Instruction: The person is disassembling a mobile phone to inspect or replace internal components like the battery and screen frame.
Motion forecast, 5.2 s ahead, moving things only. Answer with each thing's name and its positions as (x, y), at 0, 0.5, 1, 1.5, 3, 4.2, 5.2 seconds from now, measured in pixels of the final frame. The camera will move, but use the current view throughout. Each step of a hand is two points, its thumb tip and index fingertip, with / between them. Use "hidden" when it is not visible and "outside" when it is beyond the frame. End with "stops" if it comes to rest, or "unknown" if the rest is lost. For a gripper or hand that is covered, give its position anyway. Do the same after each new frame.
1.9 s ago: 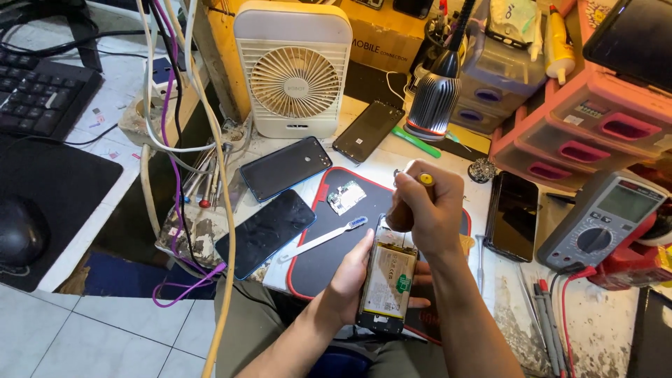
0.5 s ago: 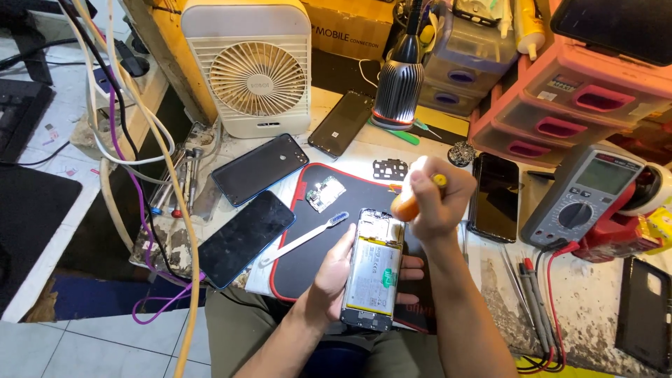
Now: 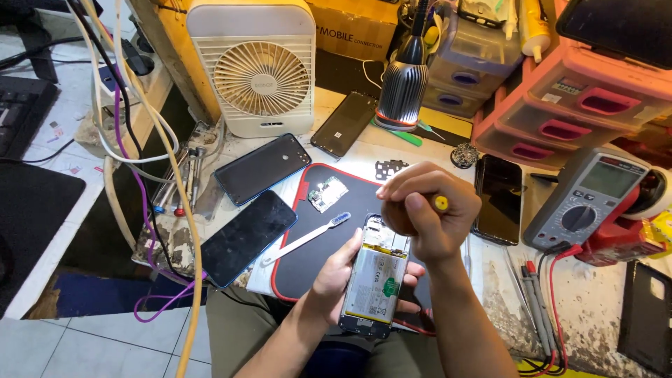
opened smartphone with exposed battery: (375, 278) (375, 279) (369, 233) (376, 223) (384, 270) (385, 265) (394, 265)
brown rubber air blower bulb with yellow end: (407, 213) (407, 215) (428, 184) (434, 183) (440, 204) (441, 226) (421, 238)
left hand: (359, 228)/(414, 259) (359, 228)/(415, 252) (347, 188)/(406, 204) (359, 174)/(416, 202) (376, 217)/(424, 243) (375, 213)/(424, 243) (390, 224)/(405, 209)
right hand: (410, 193)/(394, 198) (404, 193)/(411, 216) (409, 172)/(398, 174) (419, 173)/(409, 171) (440, 181)/(434, 206) (437, 202)/(438, 229) (417, 215)/(421, 241)

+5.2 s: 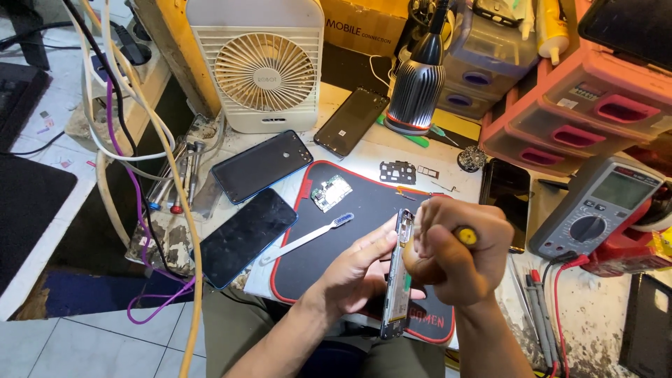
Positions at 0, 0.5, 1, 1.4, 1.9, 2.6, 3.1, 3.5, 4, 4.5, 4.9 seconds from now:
opened smartphone with exposed battery: (398, 275) (397, 309) (404, 224) (400, 231) (394, 269) (398, 292) (389, 285) (387, 275) stops
brown rubber air blower bulb with yellow end: (434, 257) (410, 270) (379, 285) (366, 288) (463, 279) (461, 240) (466, 223) (439, 203) (428, 204) stops
left hand: (396, 234)/(411, 216) (397, 233)/(404, 209) (396, 238)/(390, 204) (392, 239)/(385, 204) (376, 228)/(384, 226) (394, 249)/(418, 254) (381, 232)/(424, 251) (375, 223)/(427, 245) (375, 224)/(425, 243) (373, 217)/(423, 240) (372, 219)/(421, 242)
right hand: (430, 234)/(433, 260) (405, 250)/(410, 273) (361, 269)/(368, 288) (347, 281)/(367, 286) (489, 265)/(461, 265) (475, 215)/(466, 238) (484, 201)/(471, 222) (442, 179)/(421, 189) (431, 186)/(433, 207) (436, 176)/(420, 192) (429, 178)/(415, 193)

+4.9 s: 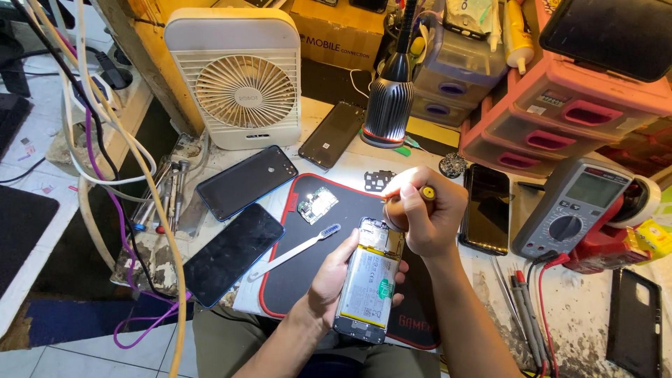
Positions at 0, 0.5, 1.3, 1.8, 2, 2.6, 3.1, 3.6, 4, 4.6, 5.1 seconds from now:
opened smartphone with exposed battery: (370, 281) (369, 282) (370, 283) (370, 283) (369, 285) (366, 289) (372, 244) (364, 274) stops
brown rubber air blower bulb with yellow end: (405, 210) (402, 216) (408, 216) (402, 222) (388, 229) (383, 248) (361, 304) (395, 307) (408, 315) (436, 307) (445, 281)
right hand: (404, 185)/(393, 200) (404, 195)/(396, 211) (412, 196)/(407, 214) (406, 199)/(403, 220) (389, 207)/(384, 225) (368, 231)/(366, 253) (342, 295)/(349, 315) (377, 287)/(396, 310) (393, 296)/(410, 316) (440, 280)/(438, 303) (458, 251)/(451, 277)

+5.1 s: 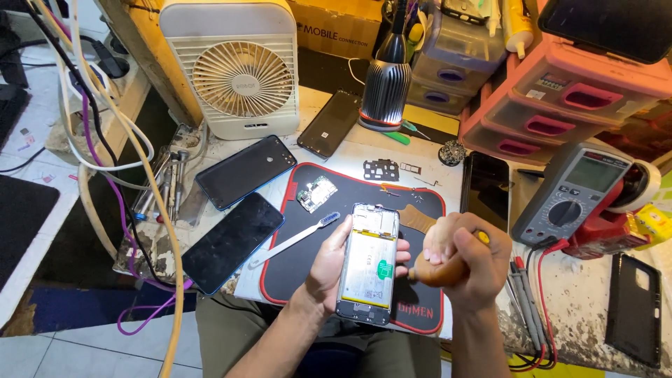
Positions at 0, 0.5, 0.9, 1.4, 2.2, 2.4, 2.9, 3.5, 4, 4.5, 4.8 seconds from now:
brown rubber air blower bulb with yellow end: (445, 265) (418, 310) (422, 278) (426, 292) (422, 304) (422, 304) (421, 304) (424, 264) (440, 243) (414, 213) (403, 198)
left hand: (351, 214)/(402, 231) (345, 213)/(398, 225) (347, 217)/(408, 244) (337, 213)/(390, 219) (337, 214)/(391, 219) (337, 214)/(389, 218) (337, 214)/(389, 217) (338, 218)/(398, 228) (338, 218)/(396, 223) (349, 218)/(403, 235) (353, 218)/(402, 231)
right hand: (458, 235)/(451, 261) (388, 301)/(390, 305) (393, 271)/(398, 271) (409, 276)/(402, 290) (396, 293)/(393, 303) (397, 292)/(394, 307) (398, 294)/(395, 304) (397, 256)/(405, 273) (408, 226)/(419, 248) (417, 185)/(418, 217) (402, 176)/(411, 204)

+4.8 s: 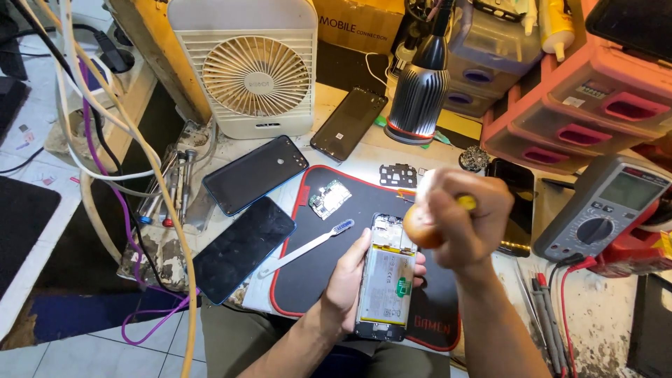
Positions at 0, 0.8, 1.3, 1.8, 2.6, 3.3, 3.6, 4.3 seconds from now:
opened smartphone with exposed battery: (386, 278) (379, 297) (376, 279) (390, 283) (413, 301) (415, 315) (416, 319) (416, 325)
brown rubber air blower bulb with yellow end: (433, 220) (405, 267) (449, 256) (449, 290) (588, 366) (550, 353) (538, 349) (568, 362)
left hand: (368, 228)/(419, 244) (373, 225)/(407, 238) (374, 225)/(402, 251) (394, 239)/(408, 217) (439, 335)/(422, 262) (443, 342)/(427, 306) (445, 343)/(431, 311) (442, 358)/(426, 310)
right hand: (433, 197)/(439, 226) (381, 259)/(389, 280) (458, 225)/(455, 254) (467, 273)/(450, 283) outside/(614, 374) (621, 369)/(560, 364) (590, 359)/(550, 368) outside/(600, 374)

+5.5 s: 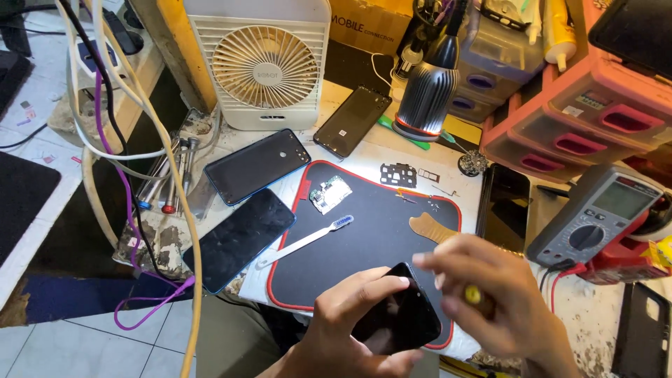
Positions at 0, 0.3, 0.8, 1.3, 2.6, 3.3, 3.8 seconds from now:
opened smartphone with exposed battery: (399, 313) (402, 303) (407, 258) (412, 265) (368, 267) (371, 272) (371, 278)
brown rubber air blower bulb with yellow end: (476, 300) (468, 271) (457, 251) (451, 206) (449, 225) (441, 215) (434, 211)
left hand: (417, 351)/(403, 282) (391, 339)/(412, 286) (410, 284)/(416, 247) (421, 284)/(425, 250) (348, 216)/(414, 230) (352, 219)/(411, 227) (360, 221)/(414, 235)
right hand: (444, 293)/(417, 264) (443, 260)/(421, 236) (438, 225)/(424, 233) (419, 200)/(422, 211) (417, 218)/(410, 223) (412, 211)/(414, 224) (397, 215)/(422, 230)

